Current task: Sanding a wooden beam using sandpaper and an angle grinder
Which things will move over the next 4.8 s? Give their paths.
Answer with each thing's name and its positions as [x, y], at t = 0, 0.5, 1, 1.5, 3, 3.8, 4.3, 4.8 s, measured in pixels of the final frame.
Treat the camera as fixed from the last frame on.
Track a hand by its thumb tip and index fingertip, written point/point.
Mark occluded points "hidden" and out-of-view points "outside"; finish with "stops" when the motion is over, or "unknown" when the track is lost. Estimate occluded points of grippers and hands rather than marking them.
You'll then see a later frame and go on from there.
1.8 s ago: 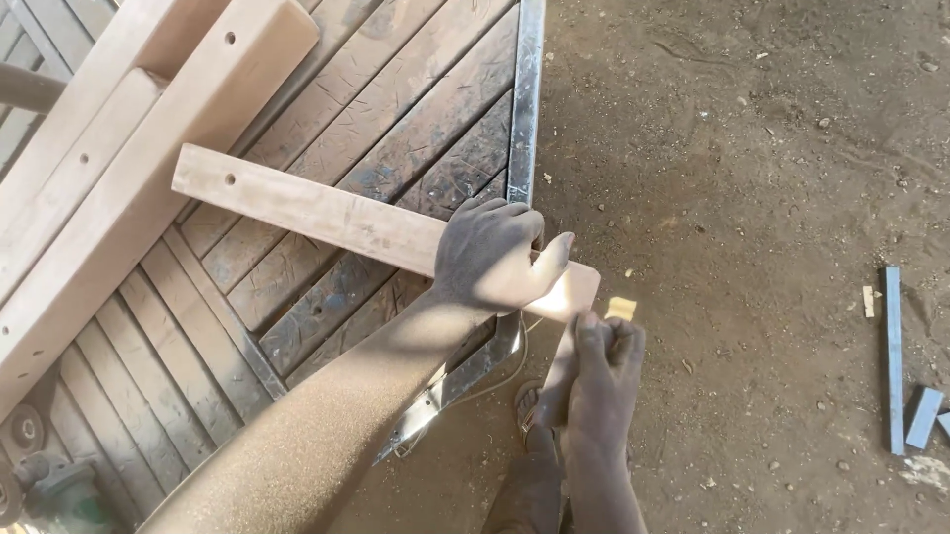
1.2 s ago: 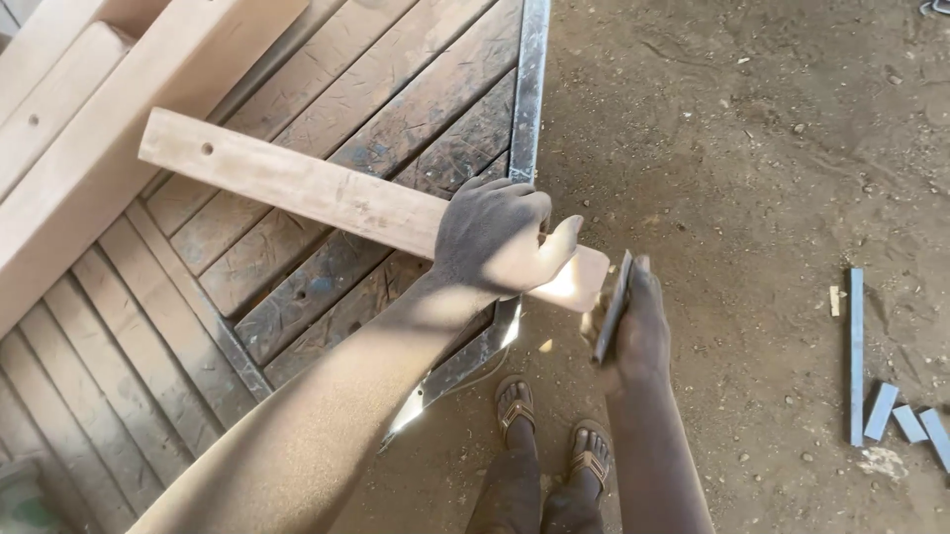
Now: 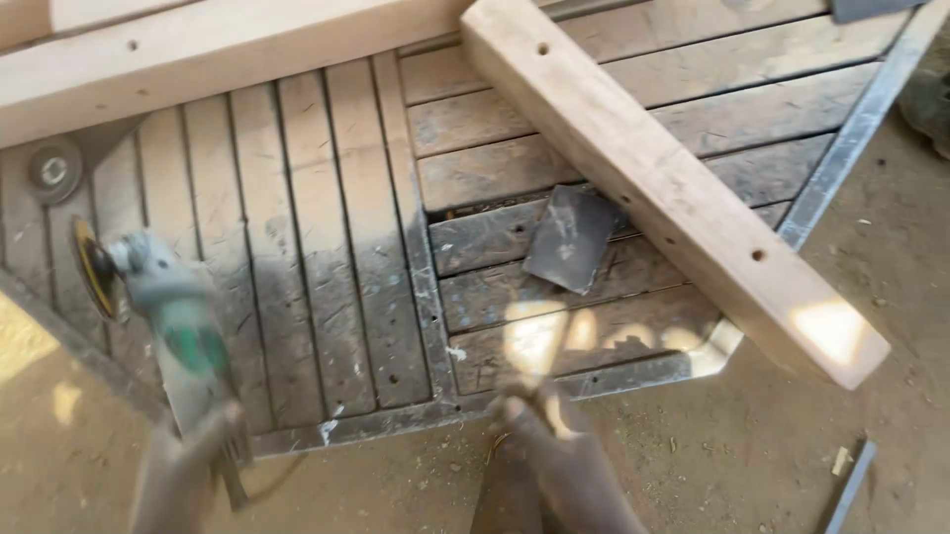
green angle grinder: [186, 341] outside outside outside outside outside outside outside
right hand: [504, 400]/[493, 402] outside/[879, 474] outside [926, 522]/[945, 487] [949, 484]/outside outside outside outside

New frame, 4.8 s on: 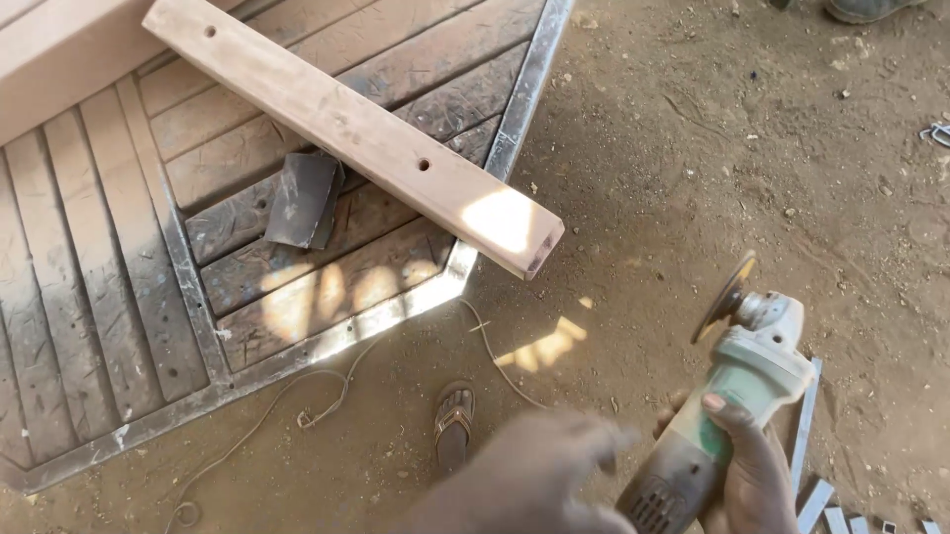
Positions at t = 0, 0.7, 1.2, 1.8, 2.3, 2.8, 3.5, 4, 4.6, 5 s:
short wooden beam with drilled holes: [356, 131] [356, 131] [356, 131] [356, 131] [356, 131] [356, 131] [356, 131] [351, 141] [349, 165] [343, 146]
dark folded sandpaper: [304, 200] [304, 200] [304, 200] [291, 191] [291, 193] [289, 187] [410, 258] [553, 370] [580, 229] [562, 235]
green angle grinder: [727, 408] [543, 403] [101, 338] outside outside outside stops
left hand: [625, 504]/[625, 422] outside/[554, 460] [128, 423]/[133, 401] outside outside [31, 298]/[4, 294] [347, 223]/[351, 256] [465, 236]/[460, 155] [521, 137]/[480, 161] [543, 113]/[516, 152]
right hand: [708, 398]/[701, 389] [492, 446]/[501, 397] [258, 351]/[282, 348] [223, 233]/[247, 163] [229, 233]/[238, 157] [228, 212]/[252, 165] [424, 253]/[416, 264] [597, 365]/[588, 392] [570, 221]/[586, 195] [558, 182]/[595, 185]

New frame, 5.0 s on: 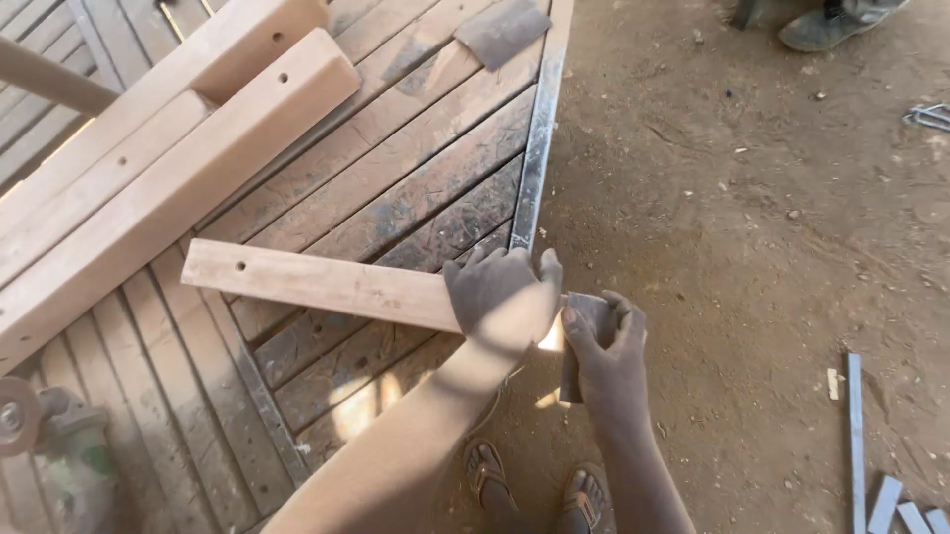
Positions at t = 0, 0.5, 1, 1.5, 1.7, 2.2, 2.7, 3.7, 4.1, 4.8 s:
dark folded sandpaper: [582, 341] [592, 391] [592, 404] [589, 383] [580, 389] [590, 360] [589, 398] [594, 392] [583, 350] [583, 395]
left hand: [550, 259]/[532, 282] [571, 271]/[547, 294] [568, 276]/[548, 297] [566, 277]/[546, 295] stops
right hand: [571, 321]/[602, 304] [603, 347]/[620, 349] [605, 348]/[624, 350] [595, 325]/[606, 334] [593, 325]/[605, 333] [606, 306]/[616, 316] [607, 333]/[612, 341] [598, 329]/[613, 344] [603, 298]/[614, 314] [604, 323]/[616, 343]

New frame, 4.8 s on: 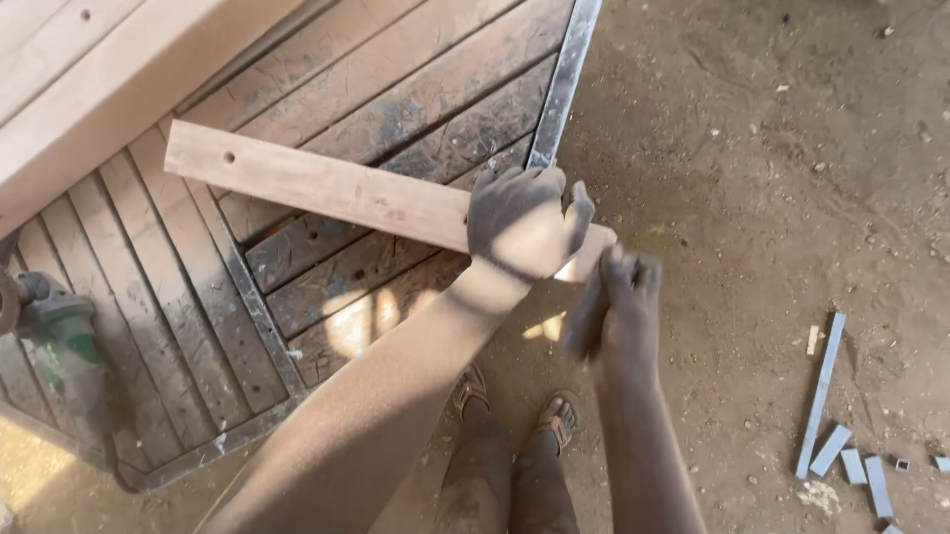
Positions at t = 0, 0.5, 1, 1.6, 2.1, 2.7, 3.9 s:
short wooden beam with drilled holes: [390, 202] [387, 206] [389, 199] [388, 201] [400, 201] [397, 196] [412, 205]
dark folded sandpaper: [586, 311] [590, 295] [579, 330] [576, 333] [596, 287] [602, 282] [622, 330]
right hand: [618, 240]/[626, 263] [620, 238]/[630, 257] [608, 259]/[620, 280] [611, 258]/[621, 281] [624, 230]/[631, 254] [618, 227]/[630, 249] [649, 295]/[631, 307]

